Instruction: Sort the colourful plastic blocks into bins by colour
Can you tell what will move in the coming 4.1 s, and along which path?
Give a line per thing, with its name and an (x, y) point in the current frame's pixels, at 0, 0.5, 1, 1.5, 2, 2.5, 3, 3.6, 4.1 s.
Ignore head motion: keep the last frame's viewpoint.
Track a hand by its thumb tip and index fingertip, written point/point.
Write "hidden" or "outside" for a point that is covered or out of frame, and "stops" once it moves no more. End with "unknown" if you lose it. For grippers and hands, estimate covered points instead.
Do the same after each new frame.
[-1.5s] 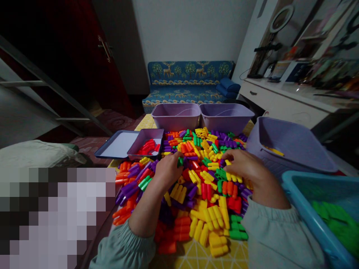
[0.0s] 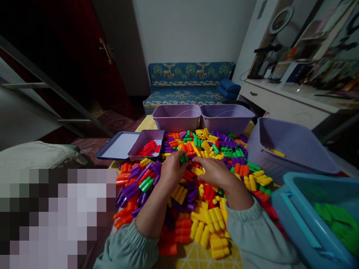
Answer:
green plastic block: (184, 158) (183, 154) (176, 165) (177, 165) (178, 165) (179, 164) (181, 162) (182, 160) (183, 156)
green plastic block: hidden (229, 153) (229, 153) (226, 150) (224, 152) (220, 152) (212, 153) (197, 160) (199, 148)
yellow plastic block: (197, 171) (196, 151) (196, 150) hidden hidden hidden hidden hidden hidden
left hand: (186, 164)/(185, 153) (189, 153)/(189, 154) (176, 147)/(169, 135) (173, 163)/(172, 161) (174, 165)/(175, 158) (180, 168)/(180, 160) (182, 166)/(184, 158) (185, 165)/(189, 157) (191, 156)/(189, 151)
right hand: (200, 177)/(192, 162) (195, 156)/(194, 147) (202, 147)/(202, 142) (226, 153)/(228, 145) (224, 155)/(224, 147) (218, 157)/(218, 146) (211, 160)/(207, 144) (198, 165)/(190, 153) (196, 151)/(195, 151)

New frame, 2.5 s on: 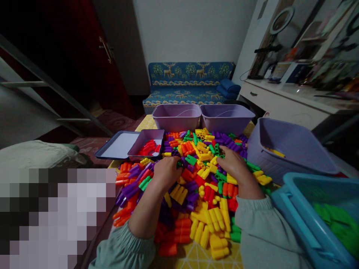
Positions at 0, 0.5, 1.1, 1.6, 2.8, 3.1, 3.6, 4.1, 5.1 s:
green plastic block: (179, 164) (181, 162) (182, 160) (184, 156) (177, 154) hidden hidden hidden hidden
green plastic block: (220, 152) (212, 153) (197, 160) (200, 147) hidden hidden hidden hidden hidden
yellow ribbed plastic block: hidden hidden hidden hidden hidden hidden (204, 159) (194, 159) (175, 147)
left hand: (180, 168)/(180, 160) (182, 166)/(184, 158) (185, 165)/(189, 157) (191, 156)/(189, 151) (181, 155)/(182, 150) (182, 157)/(186, 154) (194, 166)/(192, 149) (187, 163)/(187, 142) (180, 149)/(177, 142)
right hand: (219, 157)/(219, 146) (211, 160)/(207, 144) (198, 165)/(190, 153) (196, 151)/(195, 151) outside/(343, 114) (204, 158)/(203, 145) (203, 165)/(198, 144) (194, 165)/(186, 145) unknown

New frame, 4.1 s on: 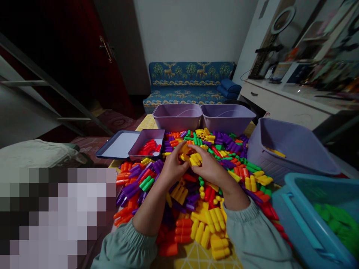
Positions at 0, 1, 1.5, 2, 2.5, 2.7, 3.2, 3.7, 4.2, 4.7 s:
yellow ribbed plastic block: (195, 159) (175, 147) (178, 146) (188, 150) (199, 151) (260, 120) hidden hidden hidden hidden
small yellow plastic block: (185, 156) (182, 154) (182, 155) (186, 157) (190, 159) (189, 154) (180, 149) (180, 158) (183, 158) (184, 158)
left hand: (188, 163)/(188, 142) (181, 148)/(178, 142) (183, 149)/(180, 141) (192, 156)/(190, 142) (200, 162)/(195, 145) (197, 160)/(192, 143) (185, 148)/(180, 144) (182, 151)/(179, 146) (183, 157)/(185, 156) (181, 160)/(183, 161)

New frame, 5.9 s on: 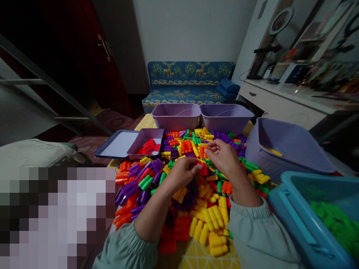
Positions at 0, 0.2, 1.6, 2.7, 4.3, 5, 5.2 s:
orange-red plastic block: (200, 167) (187, 154) (187, 150) (184, 149) (179, 109) hidden hidden
left hand: (202, 167)/(202, 172) (189, 150)/(187, 156) (187, 155)/(188, 155) (188, 159)/(185, 145) (181, 101)/(182, 102) (188, 163)/(190, 152) (187, 164)/(189, 149)
right hand: (206, 150)/(206, 148) (200, 147)/(199, 145) (200, 148)/(200, 145) (190, 151)/(185, 145) (183, 106)/(186, 103) (196, 158)/(194, 148) (195, 157)/(192, 150)

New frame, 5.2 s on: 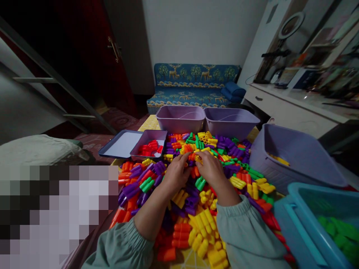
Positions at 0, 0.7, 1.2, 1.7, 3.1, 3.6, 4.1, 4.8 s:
small yellow plastic block: (198, 157) (201, 148) (228, 138) hidden hidden hidden hidden hidden
yellow plastic block: hidden (186, 156) (185, 155) (187, 156) (182, 168) (179, 161) stops
left hand: (189, 168)/(192, 153) (191, 160)/(191, 157) (188, 160)/(186, 151) (189, 161)/(187, 152) (185, 175)/(189, 167) (184, 164)/(185, 157) (185, 168)/(186, 153) (185, 163)/(184, 156)
right hand: (198, 161)/(195, 153) (201, 147)/(204, 144) (226, 139)/(228, 139) (230, 139)/(230, 137) (230, 138)/(228, 139) (205, 160)/(208, 151) (199, 167)/(192, 149) (190, 166)/(182, 160)

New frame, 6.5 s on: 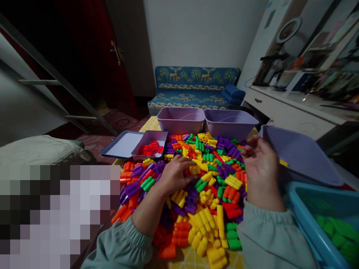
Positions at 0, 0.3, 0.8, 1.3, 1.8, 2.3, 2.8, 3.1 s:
yellow plastic block: (195, 170) (193, 168) (192, 165) (183, 158) (186, 151) (185, 154) hidden hidden
purple plastic block: hidden hidden (210, 163) (195, 155) (195, 153) (178, 155) (174, 152) (172, 149)
left hand: (196, 176)/(198, 165) (192, 173)/(194, 165) (192, 172)/(194, 159) (188, 163)/(190, 150) (183, 154)/(184, 153) (175, 149)/(176, 158) (171, 147)/(173, 153) (173, 146)/(176, 144)
right hand: (257, 139)/(255, 138) (222, 157)/(226, 159) (204, 169)/(204, 155) (193, 162)/(189, 145) (190, 157)/(190, 145) (189, 190)/(186, 175) (193, 186)/(183, 170) (192, 189)/(185, 173)

